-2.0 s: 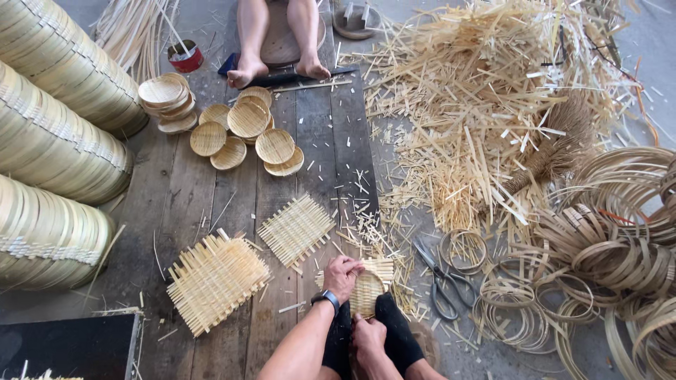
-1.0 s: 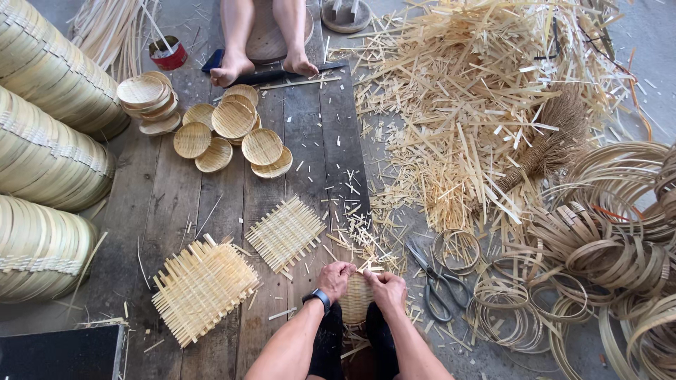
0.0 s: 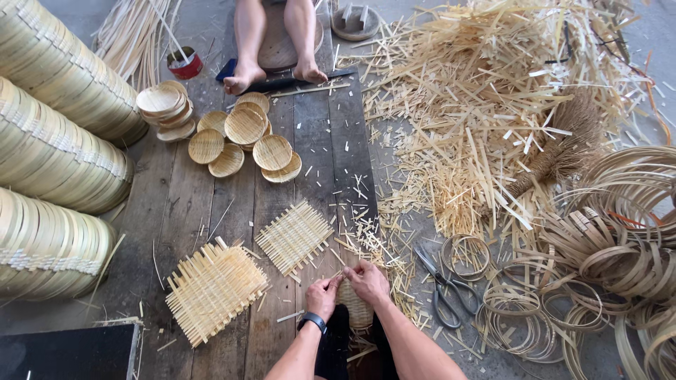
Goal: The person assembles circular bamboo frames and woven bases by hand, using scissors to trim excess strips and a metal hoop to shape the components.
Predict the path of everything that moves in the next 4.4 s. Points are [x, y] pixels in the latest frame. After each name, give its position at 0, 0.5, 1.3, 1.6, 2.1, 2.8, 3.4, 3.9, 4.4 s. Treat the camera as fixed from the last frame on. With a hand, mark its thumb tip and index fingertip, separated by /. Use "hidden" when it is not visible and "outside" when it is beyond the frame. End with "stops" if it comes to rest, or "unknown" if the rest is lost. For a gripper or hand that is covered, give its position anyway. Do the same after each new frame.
small round woven bamboo dish: [356, 301] [362, 282] [350, 288] [352, 294] [351, 281] [353, 289] [353, 300] stops
large metal scissors: [446, 287] [446, 287] [430, 313] [438, 332] [395, 296] [402, 298] [396, 304] [404, 305] [405, 301]
left hand: [340, 277]/[336, 278] [356, 301]/[361, 282] [353, 308]/[355, 281] [355, 315]/[357, 283] [359, 304]/[348, 280] [350, 311]/[357, 285] [360, 318]/[353, 294] [353, 322]/[354, 297] [354, 316]/[346, 293]
right hand: [347, 268]/[355, 275] [465, 290]/[474, 289] [433, 335]/[441, 325] [432, 344]/[445, 337] [406, 307]/[416, 295] [412, 309]/[423, 296] [410, 315]/[419, 303] [418, 312]/[425, 305] [416, 310]/[428, 304]

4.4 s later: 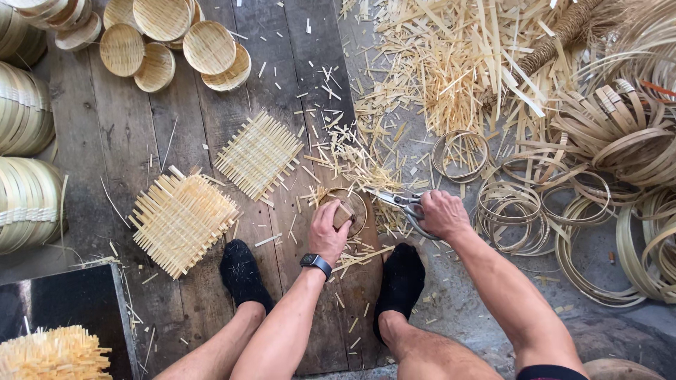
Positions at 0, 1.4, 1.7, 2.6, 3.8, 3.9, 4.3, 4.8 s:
small round woven bamboo dish: [343, 209] [343, 213] [350, 214] [357, 221] [358, 210] [362, 208] [351, 203] [177, 81]
large metal scissors: [404, 205] [398, 211] [402, 208] [423, 187] stops
round wooden mold with handle: [343, 213] [344, 217] [350, 217] [357, 229] [362, 222] [369, 222] [357, 219] [369, 220]
left hand: [348, 223]/[337, 201] [348, 230]/[351, 202] [354, 232]/[354, 203] [346, 213]/[344, 203] [345, 226]/[344, 218] [351, 221]/[349, 219] [339, 201]/[344, 207] [227, 162]/[260, 171]
right hand: [416, 209]/[430, 202] [411, 222]/[426, 203] [418, 212]/[427, 207] [382, 218]/[384, 207] [383, 213]/[381, 217] [365, 228]/[385, 212] [358, 216]/[365, 217] [378, 211]/[373, 219]

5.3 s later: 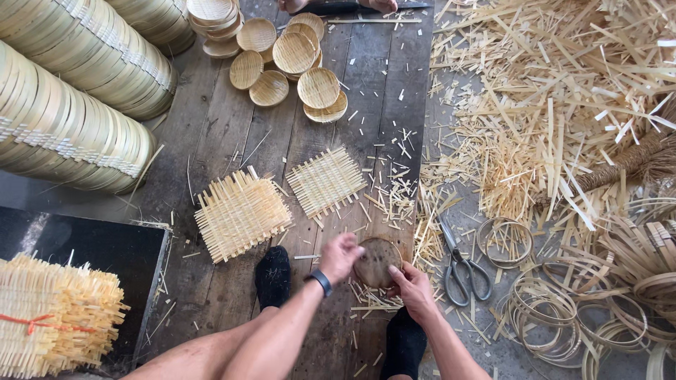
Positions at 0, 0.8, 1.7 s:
square woven bamboo mat: [242, 215] [251, 208] [325, 195]
left hand: [360, 249]/[354, 236] [254, 218]/[250, 214] [291, 202]/[285, 192]
right hand: [390, 267]/[386, 271] [391, 269]/[385, 270] [419, 258]/[405, 256]

